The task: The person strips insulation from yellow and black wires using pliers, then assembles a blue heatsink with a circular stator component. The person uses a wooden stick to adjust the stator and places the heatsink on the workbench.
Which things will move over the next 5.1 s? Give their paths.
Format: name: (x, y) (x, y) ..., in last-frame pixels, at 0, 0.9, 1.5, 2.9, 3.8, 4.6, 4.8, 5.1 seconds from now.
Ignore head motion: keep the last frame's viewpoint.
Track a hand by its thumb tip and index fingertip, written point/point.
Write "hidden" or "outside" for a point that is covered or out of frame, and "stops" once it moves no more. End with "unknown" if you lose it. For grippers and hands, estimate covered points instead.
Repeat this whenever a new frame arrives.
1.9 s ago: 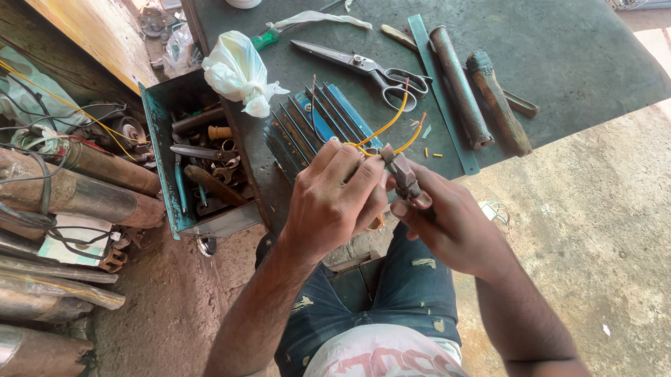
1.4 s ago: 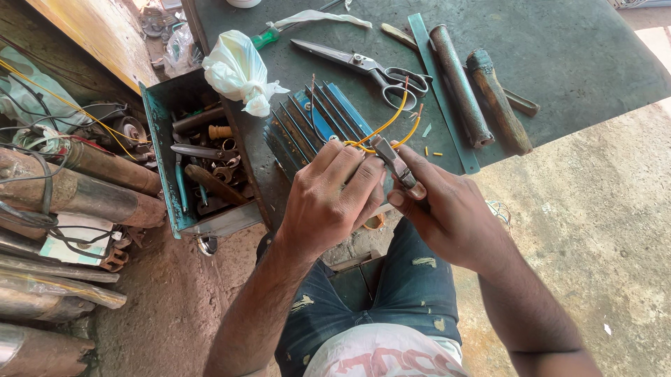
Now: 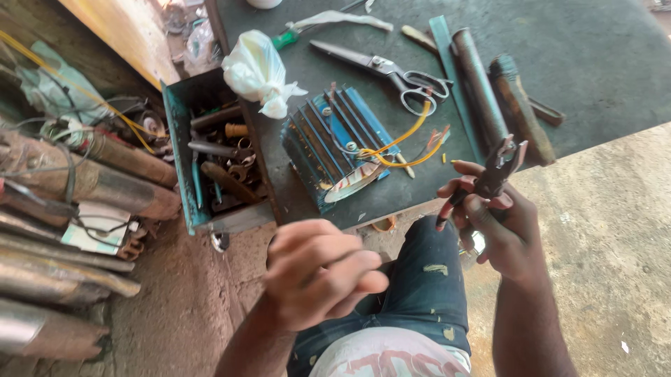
red-handled pliers: (485, 183) (438, 215) (427, 201) (426, 207) (433, 196) (454, 177) (435, 131) (404, 126)
left hand: (379, 255)/(362, 253) (402, 207)/(406, 190) (402, 206)/(405, 184) (396, 201)/(388, 195) (402, 201)/(378, 201) (322, 341)/(277, 358) (317, 336)/(274, 352) (299, 322)/(261, 341)
right hand: (471, 199)/(461, 167) (424, 240)/(416, 199) (411, 220)/(426, 167) (410, 227)/(410, 180) (416, 216)/(415, 198) (441, 193)/(451, 172) (426, 141)/(445, 119) (410, 140)/(419, 128)

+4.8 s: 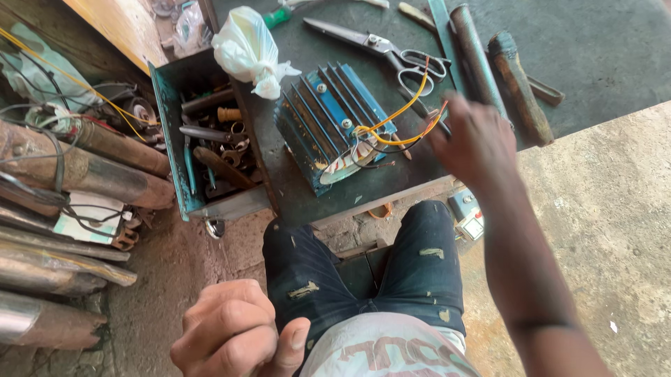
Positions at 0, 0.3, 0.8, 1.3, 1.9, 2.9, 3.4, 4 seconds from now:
red-handled pliers: (432, 117) (401, 113) (404, 103) (421, 101) stops
left hand: (315, 321)/(273, 338) (297, 308)/(260, 328) (305, 271)/(276, 295) (316, 229)/(300, 250) (307, 214)/(293, 236) (304, 221)/(290, 244) (303, 223)/(291, 247) (299, 225)/(287, 250)
right hand: (423, 128)/(442, 106) (407, 127)/(416, 116) (416, 141)/(406, 123) (417, 124)/(415, 116) (391, 146)/(390, 135) (434, 128)/(435, 120) (457, 167)/(462, 155) (486, 178)/(497, 168)

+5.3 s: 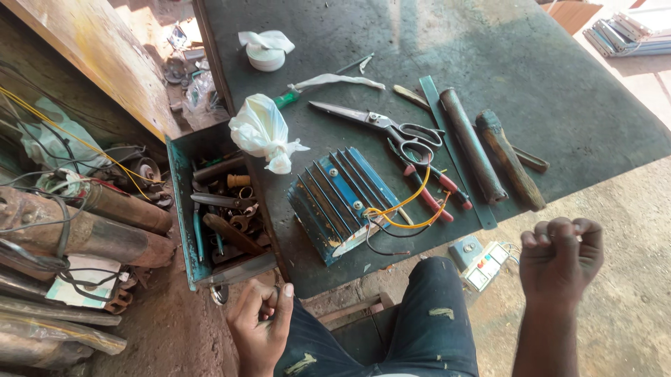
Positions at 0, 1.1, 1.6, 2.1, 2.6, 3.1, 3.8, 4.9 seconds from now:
blue finned stator housing with wires: (343, 202) (343, 202) (343, 202) (343, 202) (343, 202) (343, 202) (343, 202) (339, 186)
left hand: (288, 285)/(277, 310) (302, 284)/(290, 309) (288, 288)/(276, 314) (280, 290)/(269, 316) (277, 292)/(267, 318) (283, 290)/(272, 315) (281, 292)/(270, 317) (357, 203)/(349, 166)
right hand: (564, 227)/(569, 239) (602, 256)/(610, 250) (600, 252)/(596, 252) (585, 241)/(586, 241) (572, 236)/(585, 235) (630, 245)/(635, 251) (621, 261)/(637, 223) (375, 186)/(362, 156)

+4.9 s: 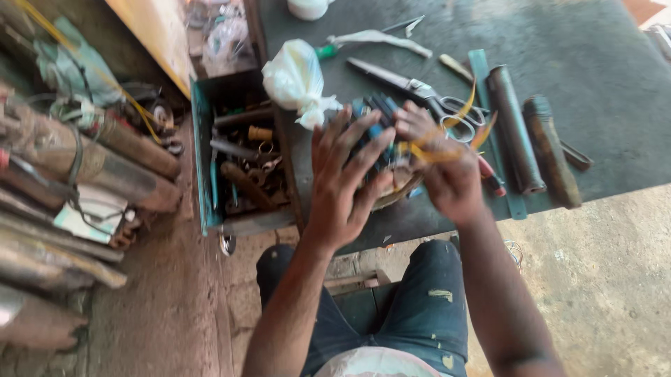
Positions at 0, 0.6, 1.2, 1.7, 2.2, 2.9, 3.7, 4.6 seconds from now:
blue finned stator housing with wires: (380, 152) (369, 147) (370, 147) (371, 155) (367, 138) (369, 133) (366, 126) (385, 151)
left hand: (388, 176)/(386, 136) (364, 134)/(367, 105) (360, 136)/(366, 106) (368, 157)/(377, 123) (348, 121)/(355, 96) (348, 132)/(353, 108) (354, 158)/(363, 129) (360, 205)/(378, 163)
right hand: (412, 160)/(401, 127) (407, 124)/(392, 99) (408, 125)/(392, 99) (416, 145)/(402, 115) (406, 103)/(385, 88) (394, 96)/(376, 97) (409, 112)/(385, 111) (435, 112)/(426, 139)

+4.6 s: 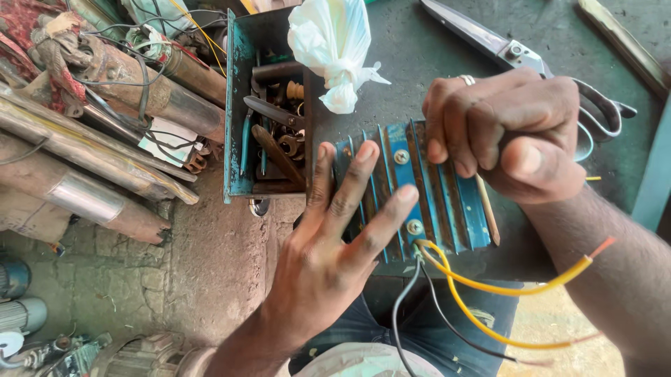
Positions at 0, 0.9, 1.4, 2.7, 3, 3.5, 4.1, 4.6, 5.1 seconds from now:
blue finned stator housing with wires: (412, 192) (410, 188) (405, 190) (406, 189) (405, 189) (406, 185) (404, 190) (415, 211) (398, 181)
thin wooden stick: (486, 207) (486, 207) (514, 155) (489, 366) (507, 364) (497, 356) (627, 350) outside outside
left hand: (379, 232)/(405, 195) (375, 216)/(400, 182) (370, 213)/(399, 184) (389, 219)/(402, 186) (383, 217)/(399, 184) (390, 219)/(400, 183) (393, 233)/(406, 185) (332, 244)/(483, 176) (398, 253)/(391, 95)
right hand: (516, 161)/(499, 172) (451, 67)/(455, 60) (521, 164)/(536, 168) (448, 270)/(455, 247) (445, 275)/(457, 271) (433, 264)/(450, 260) (549, 292)/(564, 289) (579, 355)/(582, 345) (552, 347)/(563, 340)

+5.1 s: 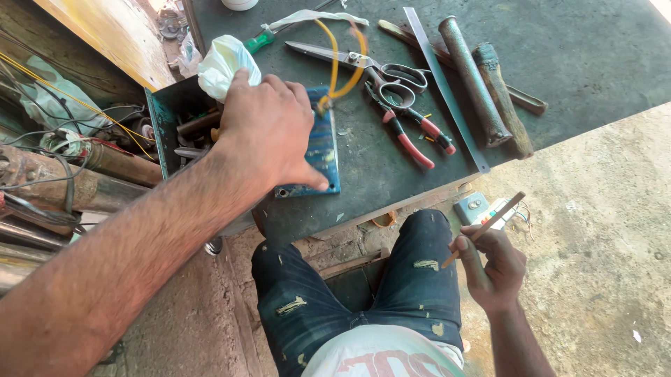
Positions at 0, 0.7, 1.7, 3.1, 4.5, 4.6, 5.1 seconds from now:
blue finned stator housing with wires: (302, 145) (296, 143) (355, 130) (348, 108) (358, 124) (358, 121) (348, 127)
thin wooden stick: (483, 229) (465, 234) (460, 230) (426, 221) (472, 183) (470, 150) (403, 91)
left hand: (321, 196)/(278, 92) (253, 180)/(323, 140) (376, 167)/(366, 93) (338, 43)/(380, 56) (358, 118)/(370, 117) (350, 118)/(369, 107) (317, 101)/(332, 83)
right hand: (462, 239)/(466, 231) (449, 242)/(452, 234) (449, 242)/(450, 233) (423, 233)/(423, 220) (471, 209)/(471, 191) (470, 181)/(474, 162) (377, 191)/(390, 119)

